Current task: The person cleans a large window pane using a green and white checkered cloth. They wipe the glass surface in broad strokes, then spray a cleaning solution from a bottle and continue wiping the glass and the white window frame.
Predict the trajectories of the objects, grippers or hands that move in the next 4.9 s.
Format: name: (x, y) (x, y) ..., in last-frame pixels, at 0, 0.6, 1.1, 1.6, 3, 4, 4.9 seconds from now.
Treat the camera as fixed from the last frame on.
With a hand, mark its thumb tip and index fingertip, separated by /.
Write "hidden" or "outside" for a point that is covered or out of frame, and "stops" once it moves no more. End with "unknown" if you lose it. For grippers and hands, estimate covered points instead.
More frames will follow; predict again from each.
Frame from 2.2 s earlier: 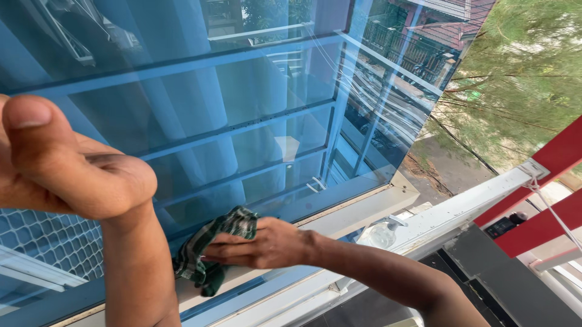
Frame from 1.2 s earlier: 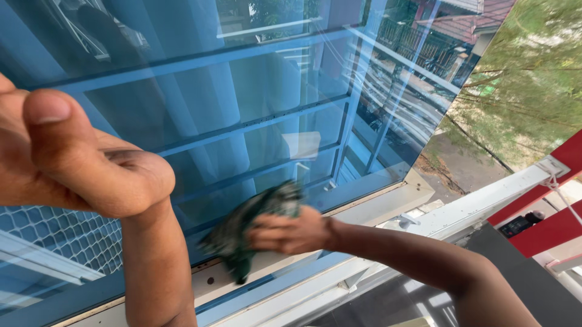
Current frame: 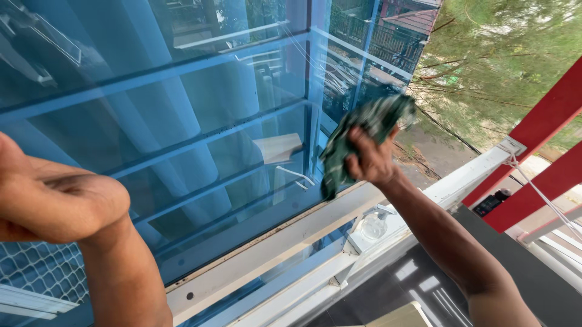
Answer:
green and white checkered cloth: (364, 134) (377, 159) (410, 69) (408, 26) (284, 11) (72, 97) (178, 145)
left hand: (19, 164)/(37, 185) (20, 160)/(35, 192) (11, 156)/(28, 195) (12, 156)/(31, 195) outside outside (16, 176)/outside
right hand: (351, 155)/(354, 128) (366, 164)/(387, 136) (388, 79)/(407, 60) (403, 28)/outside (286, 18)/outside (118, 151)/(49, 105) (186, 185)/(139, 152)

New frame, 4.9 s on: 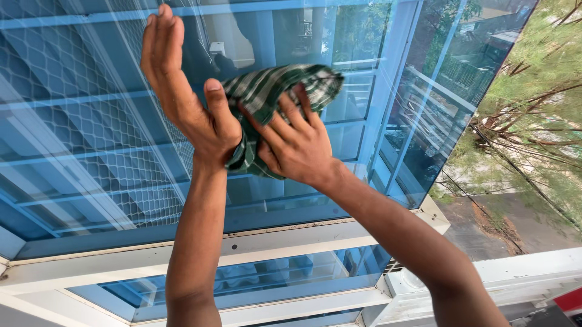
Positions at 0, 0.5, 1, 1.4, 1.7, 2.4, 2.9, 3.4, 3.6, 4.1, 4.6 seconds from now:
green and white checkered cloth: (273, 107) (437, 65) (282, 117) (467, 89) (369, 102) (447, 76) (254, 74) (287, 108) (392, 102) (370, 112) (271, 158)
left hand: (211, 83)/(178, 23) (210, 86)/(179, 26) (206, 87)/(183, 29) (213, 90)/(190, 33) (211, 117)/(190, 44) (161, 147)/(142, 75) (158, 160)/(154, 98) (191, 109)/(188, 71) (186, 92)/(184, 51) (154, 77)/(145, 42) (157, 89)/(134, 40)
right hand: (268, 137)/(250, 104) (410, 86)/(452, 37) (277, 142)/(265, 107) (441, 109)/(481, 69) (349, 119)/(376, 84) (417, 105)/(462, 55) (238, 109)/(240, 59) (279, 137)/(275, 101) (374, 116)/(397, 76) (355, 126)/(386, 96) (275, 175)/(270, 156)

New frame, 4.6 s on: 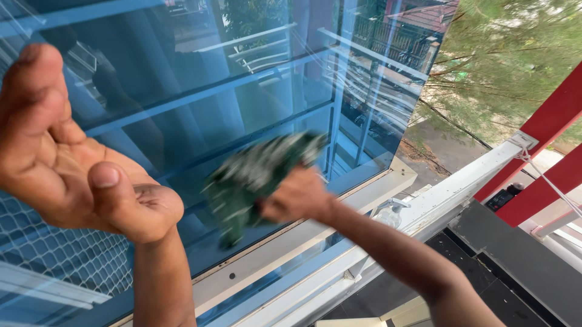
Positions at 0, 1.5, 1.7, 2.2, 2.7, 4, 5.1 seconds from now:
green and white checkered cloth: (256, 180) (397, 117) (407, 116) (234, 231) (379, 149) (267, 223) (393, 160)
left hand: (111, 161)/(42, 95) (100, 155)/(50, 82) (104, 159)/(55, 86) (116, 158)/(76, 89) (36, 193)/(64, 216) (46, 197)/(4, 106) (115, 173)/(92, 100)
right hand: (267, 197)/(256, 179) (378, 145)/(401, 106) (394, 123)/(394, 115) (229, 256)/(231, 248) (367, 158)/(368, 131) (276, 239)/(273, 234) (388, 158)/(382, 156)

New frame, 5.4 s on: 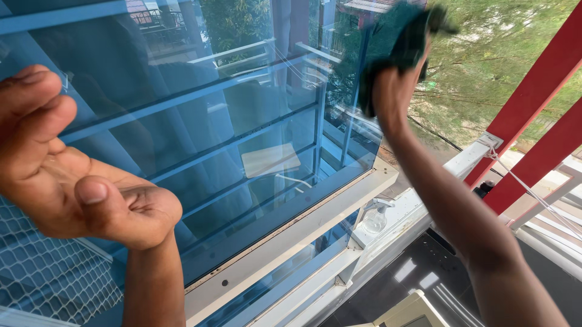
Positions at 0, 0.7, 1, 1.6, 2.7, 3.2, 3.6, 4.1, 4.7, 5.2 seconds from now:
green and white checkered cloth: (400, 55) (372, 145) (372, 138) (371, 41) (346, 45) (329, 167) (340, 88) (326, 59) (315, 170) (295, 22)
left hand: (92, 172)/(63, 106) (131, 169)/(115, 110) (104, 189)/(80, 121) (56, 196)/(37, 121) (50, 196)/(32, 132) (54, 194)/(31, 133) (47, 179)/(23, 123) (77, 167)/(60, 116) (80, 175)/(60, 120) (66, 168)/(38, 116)
right hand: (391, 57)/(425, 27) (356, 153)/(358, 143) (361, 149)/(377, 110) (359, 77)/(376, 21) (317, 84)/(346, 19) (316, 184)/(322, 158) (318, 118)/(324, 75) (306, 87)/(315, 32) (300, 191)/(299, 167) (278, 54)/outside

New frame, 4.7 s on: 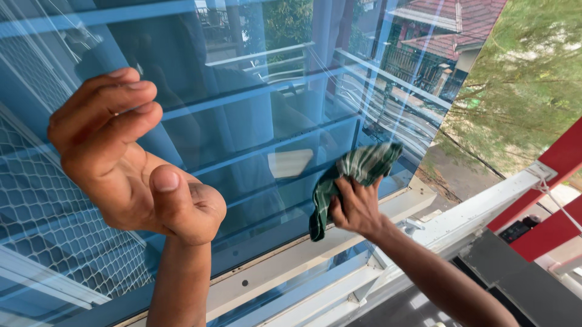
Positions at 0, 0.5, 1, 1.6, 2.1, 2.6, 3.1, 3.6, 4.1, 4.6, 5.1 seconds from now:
green and white checkered cloth: (351, 180) (364, 33) (310, 201) (273, 50) (277, 228) (228, 74) (240, 203) (233, 187) (191, 133) (228, 254) (147, 82)
left hand: (166, 164)/(152, 111) (155, 157)/(135, 105) (159, 167)/(144, 105) (153, 166)/(139, 109) (150, 170)/(139, 109) (113, 175)/(97, 108) (61, 175)/(40, 109) (85, 175)/(58, 112) (61, 186)/(26, 116) (87, 193)/(74, 125) (81, 196)/(58, 134)
right hand: (333, 198)/(335, 175) (341, 62)/outside (302, 222)/(295, 205) (274, 61)/outside (275, 248)/(262, 229) (229, 113)/(194, 51) (233, 231)/(227, 217) (249, 222)/(232, 210) (192, 186)/(170, 162) (238, 264)/(206, 273) (180, 89)/(122, 18)

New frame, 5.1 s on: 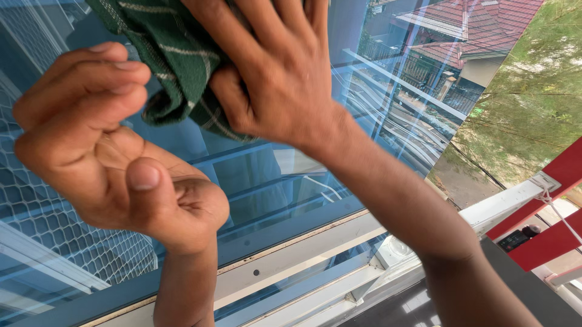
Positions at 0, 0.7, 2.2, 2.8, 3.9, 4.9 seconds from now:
green and white checkered cloth: (200, 55) (239, 231) hidden (304, 171) (363, 79) (330, 142)
left hand: (146, 166)/(127, 97) (128, 176)/(121, 120) (174, 128)/(134, 37) (258, 141)/(229, 42) (296, 119)/(295, 38) (290, 118)/(283, 39)
right hand: (230, 66)/outside (249, 251)/(218, 249) unknown

